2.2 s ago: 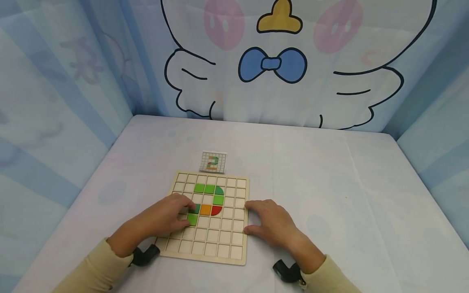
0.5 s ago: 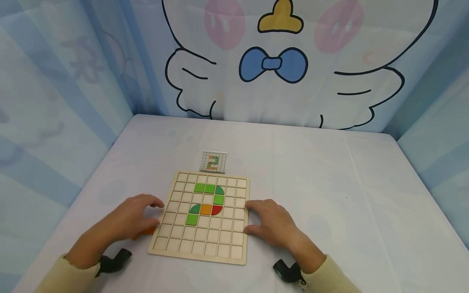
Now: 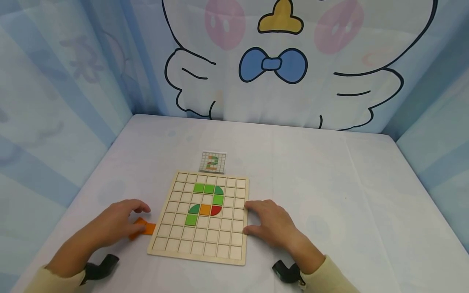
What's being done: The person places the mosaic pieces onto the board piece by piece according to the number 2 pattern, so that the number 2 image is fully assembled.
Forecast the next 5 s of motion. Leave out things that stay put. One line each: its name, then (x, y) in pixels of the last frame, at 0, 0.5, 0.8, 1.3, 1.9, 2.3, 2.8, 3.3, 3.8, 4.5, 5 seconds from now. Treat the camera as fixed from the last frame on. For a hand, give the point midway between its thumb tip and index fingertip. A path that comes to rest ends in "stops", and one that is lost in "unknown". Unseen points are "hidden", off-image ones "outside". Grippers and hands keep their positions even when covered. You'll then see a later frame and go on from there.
orange square mosaic tile: (141, 222) (138, 224) (138, 224) (144, 218) (152, 212) (156, 206) (157, 204) (157, 203) (156, 201) (168, 207) (177, 222)
orange square mosaic tile: (133, 236) (131, 238) hidden hidden hidden hidden (150, 216) stops
left hand: (151, 219) (145, 223) (144, 224) (148, 219) (154, 213) (158, 207) (159, 203) (158, 203) (157, 202) (169, 209) (179, 223)

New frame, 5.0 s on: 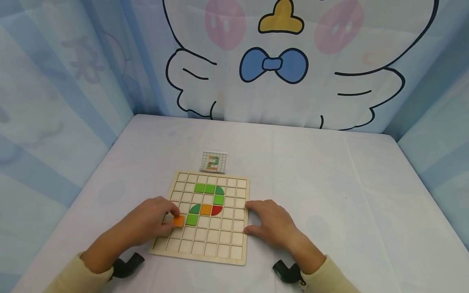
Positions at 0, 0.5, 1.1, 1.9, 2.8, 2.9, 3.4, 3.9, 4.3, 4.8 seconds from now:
orange square mosaic tile: (178, 221) (183, 228) (186, 232) stops
left hand: (180, 222) (184, 229) (187, 232) (190, 233) (166, 216) (165, 216) (154, 214) (153, 214) (153, 214) (153, 210)

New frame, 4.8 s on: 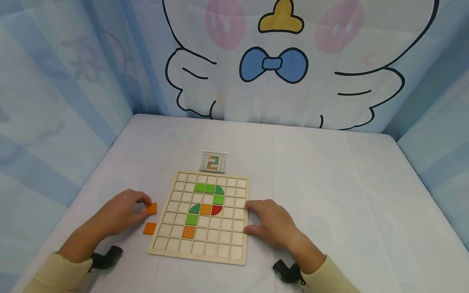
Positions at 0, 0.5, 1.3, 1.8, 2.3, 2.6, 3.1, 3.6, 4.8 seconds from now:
orange square mosaic tile: (151, 208) (160, 207) (183, 215) (192, 222) (198, 228) (200, 230) stops
left hand: (152, 210) (161, 209) (183, 216) (192, 223) (198, 226) (200, 229) (201, 232) (201, 233) (192, 225)

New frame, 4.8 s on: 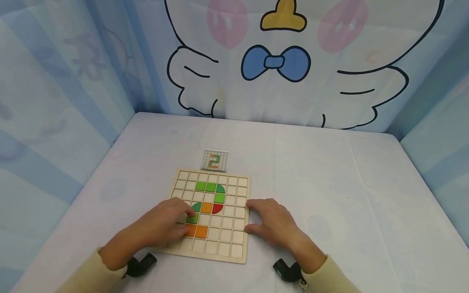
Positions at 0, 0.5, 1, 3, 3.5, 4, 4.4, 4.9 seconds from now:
orange square mosaic tile: (150, 224) (150, 224) (150, 224) (156, 207) (171, 207) (189, 216) (200, 224) (211, 232)
left hand: (193, 223) (175, 215) (162, 219) (161, 207) (176, 209) (192, 217) (203, 224) (213, 231)

